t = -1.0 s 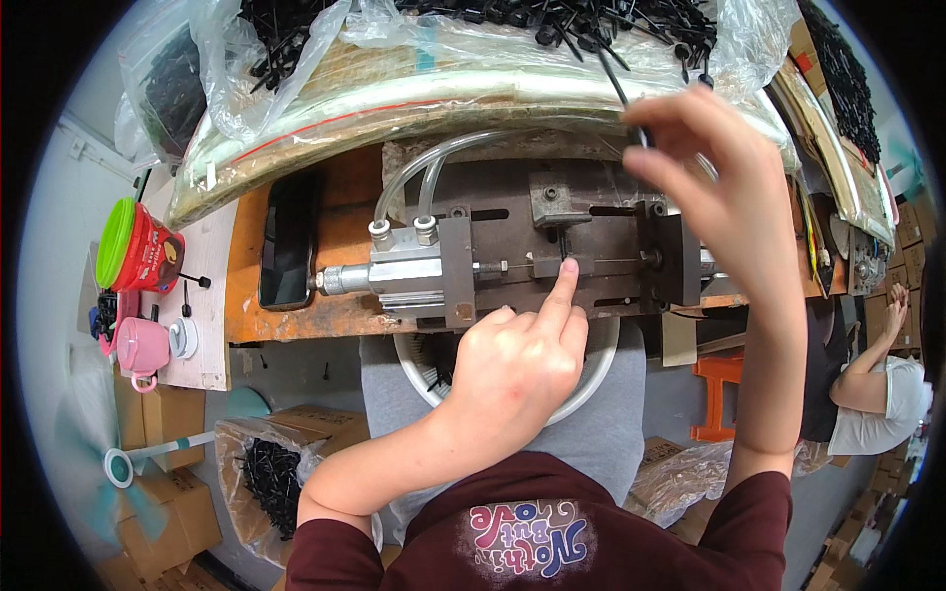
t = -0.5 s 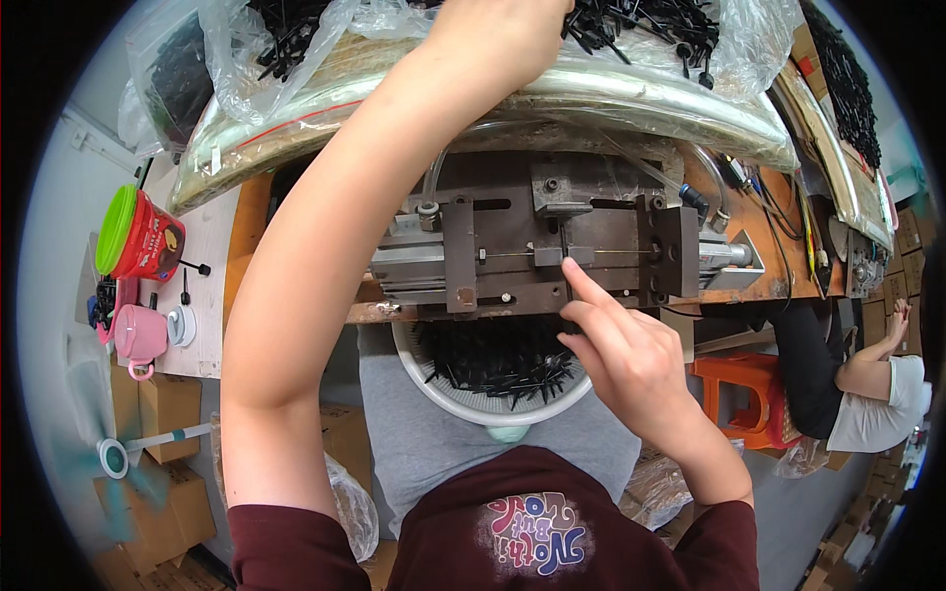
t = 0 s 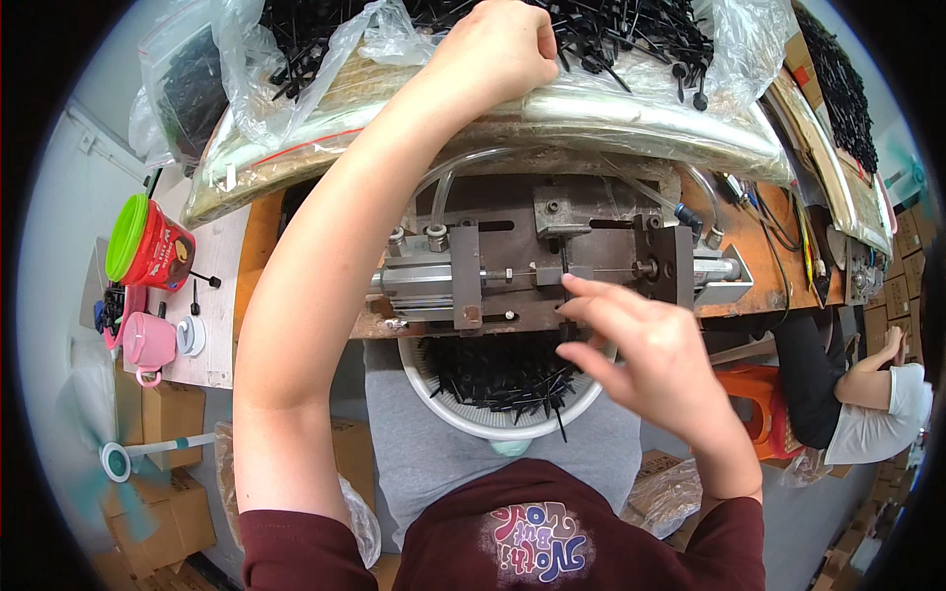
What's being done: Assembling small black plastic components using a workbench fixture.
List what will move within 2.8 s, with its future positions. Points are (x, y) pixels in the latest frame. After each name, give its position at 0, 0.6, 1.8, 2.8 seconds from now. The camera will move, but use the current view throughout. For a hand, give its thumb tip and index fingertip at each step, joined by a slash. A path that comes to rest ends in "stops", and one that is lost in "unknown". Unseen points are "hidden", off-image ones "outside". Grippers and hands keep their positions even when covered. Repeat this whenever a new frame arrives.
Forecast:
black plastic pin with round head: hidden hidden (639, 175) (564, 264)
black plastic pin with round head: hidden hidden (677, 150) (665, 282)
left hand: (539, 64)/(532, 52) (558, 331)/(568, 287) (621, 268)/(621, 156) (573, 354)/(575, 323)
right hand: (575, 346)/(579, 318) (584, 51)/(555, 24) (664, 134)/(643, 124) (657, 346)/(675, 297)

